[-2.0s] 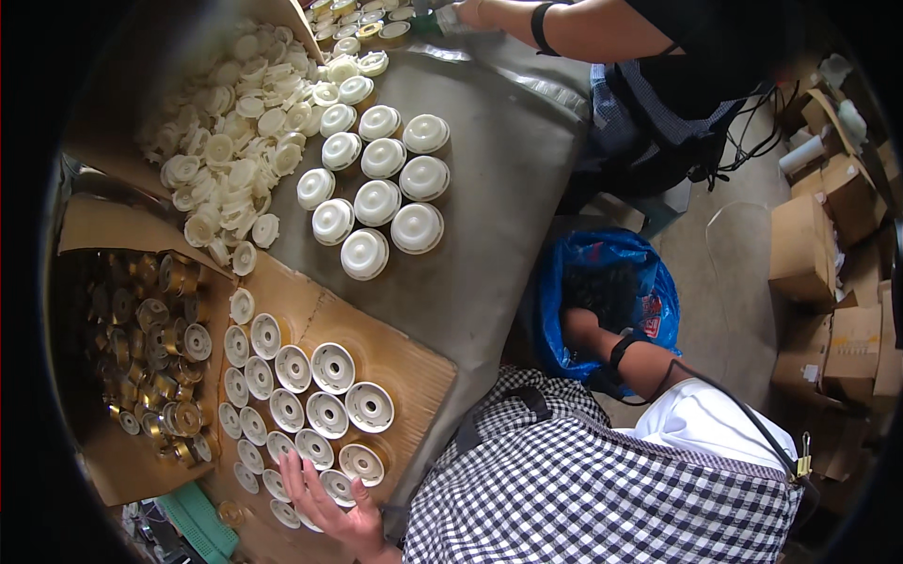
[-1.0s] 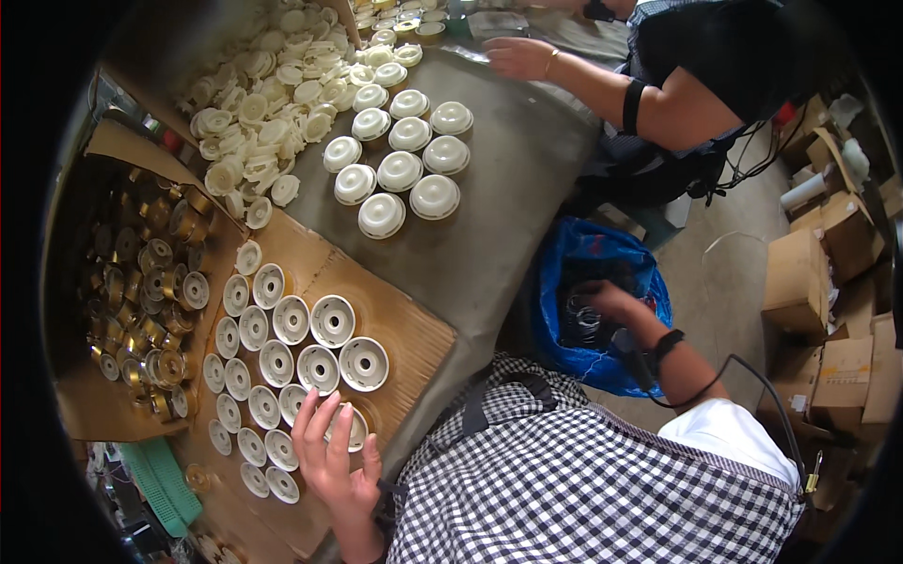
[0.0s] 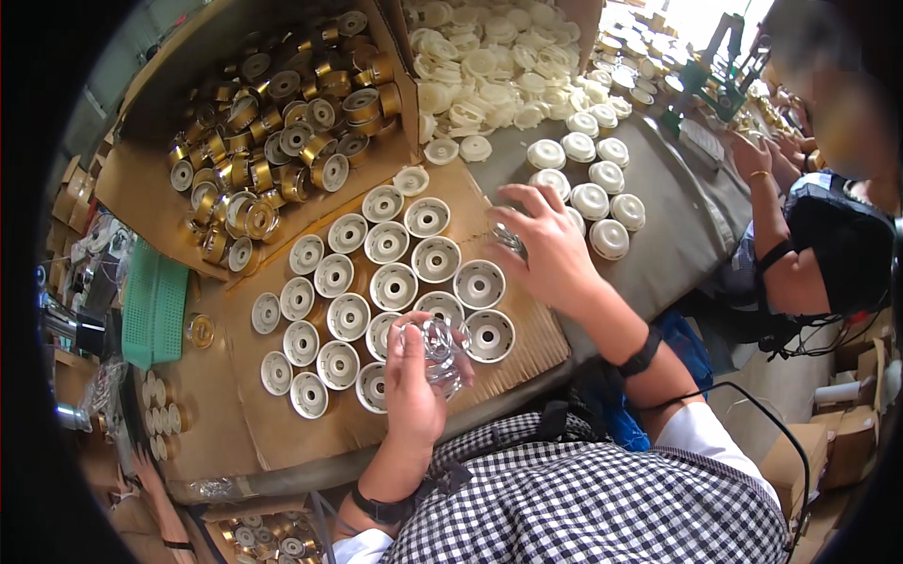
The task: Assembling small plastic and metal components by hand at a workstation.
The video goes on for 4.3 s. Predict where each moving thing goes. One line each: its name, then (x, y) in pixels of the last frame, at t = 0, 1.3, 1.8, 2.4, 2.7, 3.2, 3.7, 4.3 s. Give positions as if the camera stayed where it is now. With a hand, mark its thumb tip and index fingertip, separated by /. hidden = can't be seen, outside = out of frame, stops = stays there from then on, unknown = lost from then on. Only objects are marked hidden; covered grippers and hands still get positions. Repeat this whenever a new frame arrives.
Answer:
bunch of metal springs: (440, 355) (448, 394) (428, 358) (432, 355) (447, 362) (421, 385) hidden hidden
small tangle of metal springs: (506, 241) (504, 215) (504, 215) (504, 215) (504, 215) (504, 215) (504, 215) (461, 375)
metal coil spring: hidden (488, 318) (482, 278) stops
left hand: (410, 329)/(429, 314) (434, 370)/(457, 368) (458, 354)/(420, 337) (471, 365)/(413, 315) (476, 387)/(436, 342) (446, 390)/(415, 371) (460, 392)/(444, 345) (477, 387)/(446, 331)
right hand: (490, 244)/(496, 209) (499, 344)/(479, 307) (480, 295)/(474, 256) (469, 351)/(460, 341) (465, 360)/(447, 342) (508, 346)/(496, 309) (522, 238)/(532, 211) (482, 379)/(472, 342)

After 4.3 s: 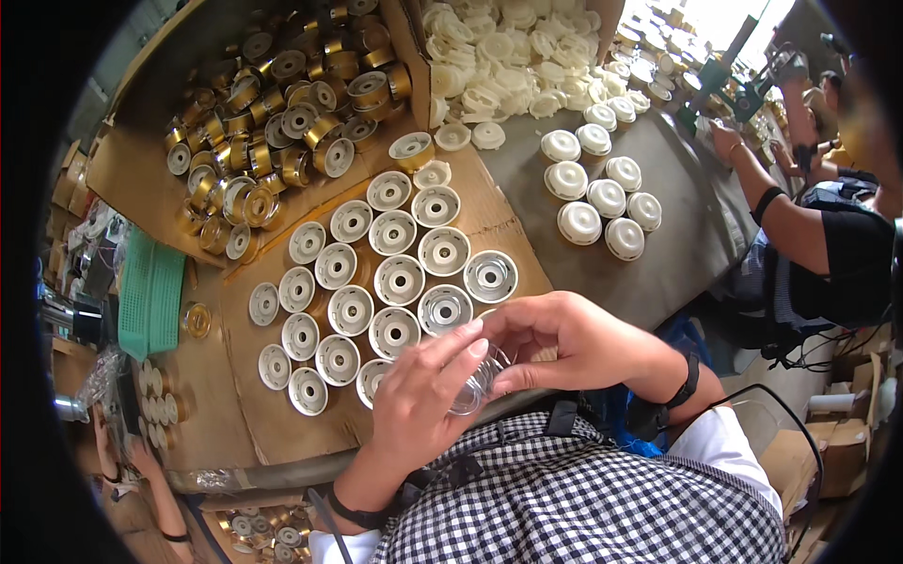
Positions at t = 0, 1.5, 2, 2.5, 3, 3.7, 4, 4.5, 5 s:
small tangle of metal springs: (477, 379) (371, 416) (343, 440) (353, 433) (309, 419) (307, 397) hidden hidden hidden
left hand: (491, 389)/(463, 334) (391, 415)/(363, 383) (322, 414)/(351, 417) (343, 410)/(355, 408) (314, 422)/(305, 396) (334, 398)/(303, 376) (337, 389)/(297, 365) (335, 382)/(298, 355) (333, 393)/(296, 367)
right hand: (499, 384)/(487, 343) (384, 432)/(380, 397) (411, 397)/(379, 356) (377, 430)/(327, 392) (352, 375)/(327, 342) (447, 214)/(446, 192) (589, 281)/(594, 275) (664, 413)/(666, 414) (620, 408)/(622, 405)

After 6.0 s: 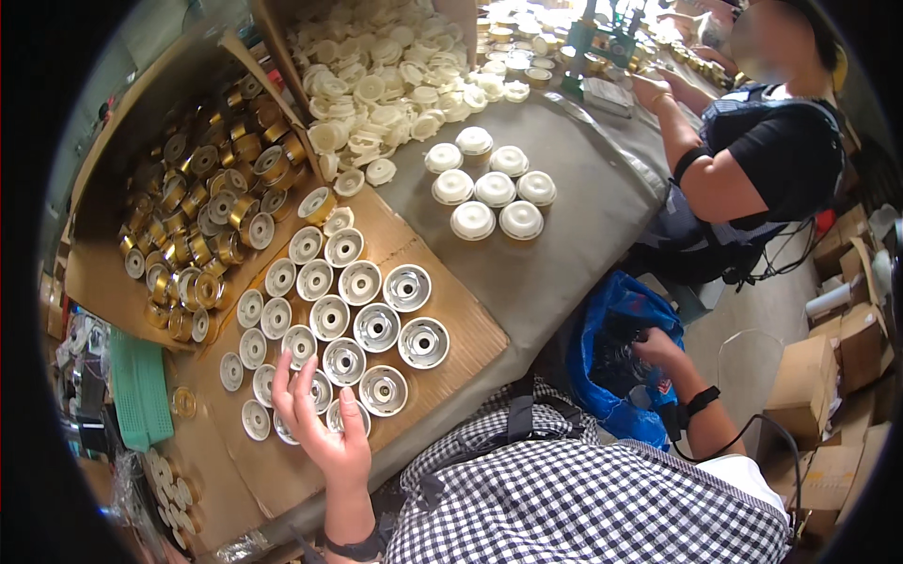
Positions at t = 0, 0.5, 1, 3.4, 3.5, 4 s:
bunch of metal springs: (625, 361) (463, 330) (303, 423) (281, 367) (289, 362) (276, 369)
left hand: (341, 392)/(311, 361) (413, 379)/(401, 310) (275, 419)/(305, 390) (301, 373)/(272, 358) (304, 367)/(276, 350) (320, 366)/(266, 316)
right hand: (629, 347)/(632, 349) (472, 324)/(457, 303) (349, 306)/(356, 293) (342, 324)/(320, 306) (342, 325)/(322, 308) (321, 353)/(286, 325)

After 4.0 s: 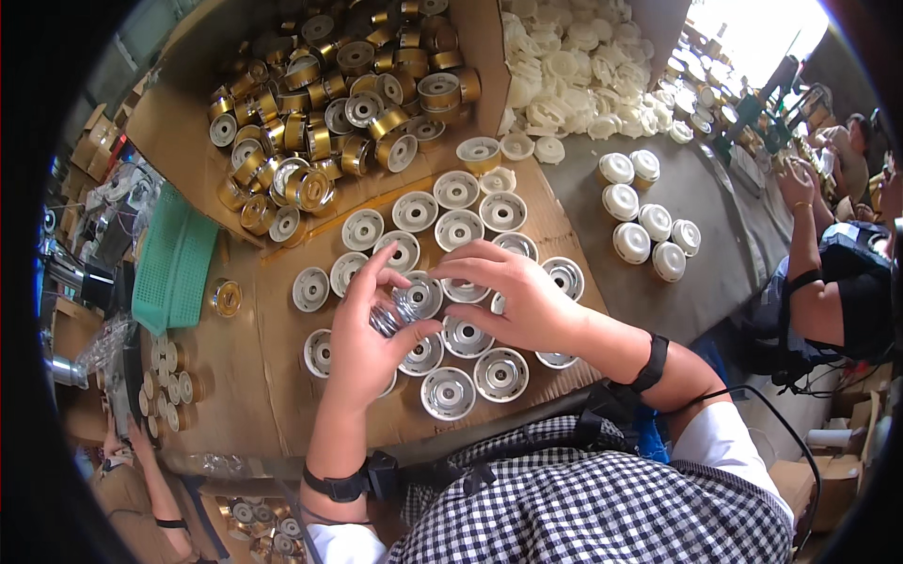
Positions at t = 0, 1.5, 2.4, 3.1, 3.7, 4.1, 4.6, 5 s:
bunch of metal springs: (392, 316) (463, 389) (447, 370) (395, 294) (394, 254) hidden hidden hidden
left hand: (446, 330)/(400, 255) (458, 407)/(473, 358) (467, 394)/(431, 344) (416, 303)/(391, 262) (409, 269)/(392, 239) (311, 274)/(285, 256) (300, 301)/(296, 286) (298, 302)/(300, 287)
right hand: (459, 318)/(433, 276) (511, 192)/(506, 186) (465, 381)/(448, 354) (473, 241)/(469, 209) (461, 245)/(459, 211) (695, 398)/(698, 398) (621, 420)/(622, 418) (621, 412)/(622, 410)

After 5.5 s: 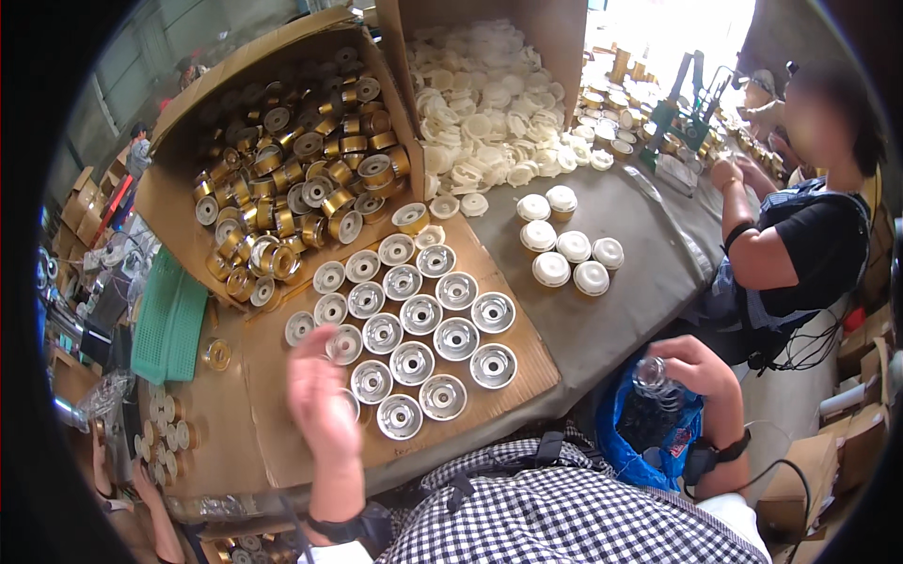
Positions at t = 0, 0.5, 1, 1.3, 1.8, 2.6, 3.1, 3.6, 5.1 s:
bunch of metal springs: (653, 385) (399, 403) (374, 448) (352, 469) (336, 449) (321, 446) (296, 427) (291, 387) hidden
left hand: (320, 365)/(321, 325) (377, 386)/(398, 361) (383, 443)/(391, 417) (332, 424)/(356, 404) (312, 431)/(337, 418) (304, 435)/(308, 413) (271, 411)/(284, 399) (296, 388)/(282, 365) (284, 311)/(265, 281)
right hand: (660, 365)/(641, 366) (413, 368)/(388, 347) (381, 418)/(366, 399) (357, 392)/(334, 373) (364, 357)/(353, 332) (338, 405)/(318, 392) (342, 312)/(340, 304) (294, 378)/(296, 376) (672, 438)/(676, 442)

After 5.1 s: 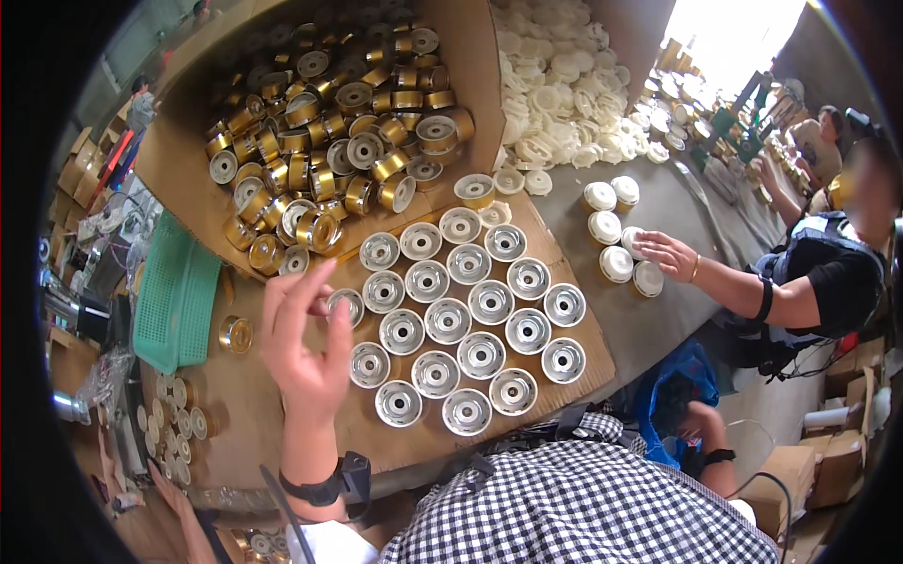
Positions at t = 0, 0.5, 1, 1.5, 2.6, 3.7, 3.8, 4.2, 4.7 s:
few metal springs: hidden hidden hidden hidden hidden hidden hidden (612, 401) (405, 239)
right hand: (682, 430)/(685, 434) (673, 388)/(676, 388) (672, 395)/(675, 393) (707, 389)/(703, 387) (526, 212)/(525, 199) (637, 416)/(642, 406) (647, 420)/(655, 407) (627, 419)/(640, 414) (584, 321)/(579, 310)

